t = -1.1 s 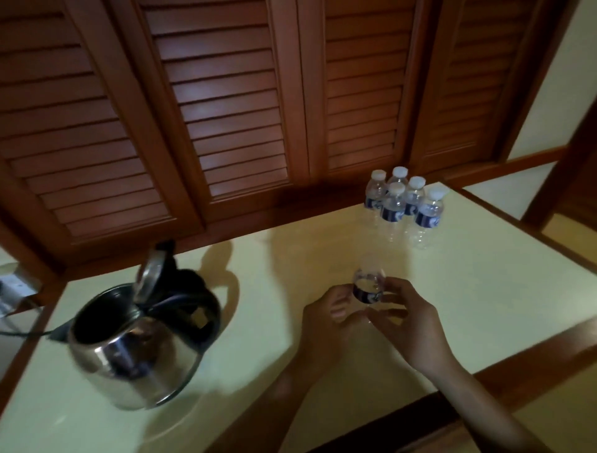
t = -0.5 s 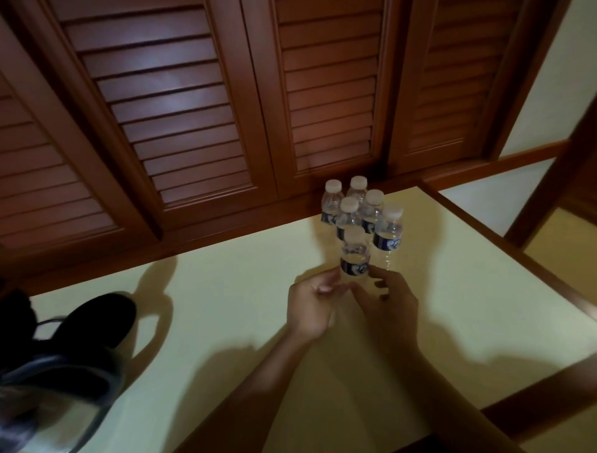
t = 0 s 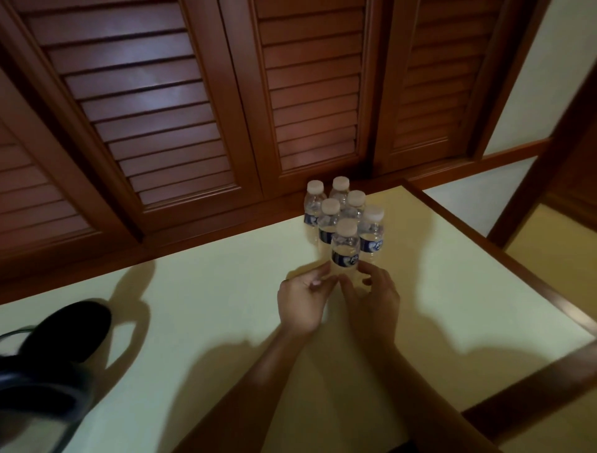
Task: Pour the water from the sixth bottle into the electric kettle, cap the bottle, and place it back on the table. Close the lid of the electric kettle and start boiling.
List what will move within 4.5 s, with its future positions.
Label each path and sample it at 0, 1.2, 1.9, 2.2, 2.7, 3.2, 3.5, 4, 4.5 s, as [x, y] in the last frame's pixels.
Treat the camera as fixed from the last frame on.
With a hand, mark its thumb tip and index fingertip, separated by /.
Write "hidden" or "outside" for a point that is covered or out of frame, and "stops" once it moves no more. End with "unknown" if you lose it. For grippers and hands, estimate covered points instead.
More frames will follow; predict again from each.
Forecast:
small clear water bottle with blue label: [345, 253] [95, 404] stops
steel electric kettle with hinged lid: [26, 411] [26, 411] [26, 411] [26, 411] [13, 415] [41, 402] [37, 399] [61, 386] [54, 383]
left hand: [335, 277]/[328, 264] outside outside outside outside outside outside outside outside
right hand: [343, 278]/[358, 266] [132, 444]/[139, 418] [80, 405]/[80, 406] outside outside outside outside [35, 335]/[22, 390] [34, 337]/[3, 375]

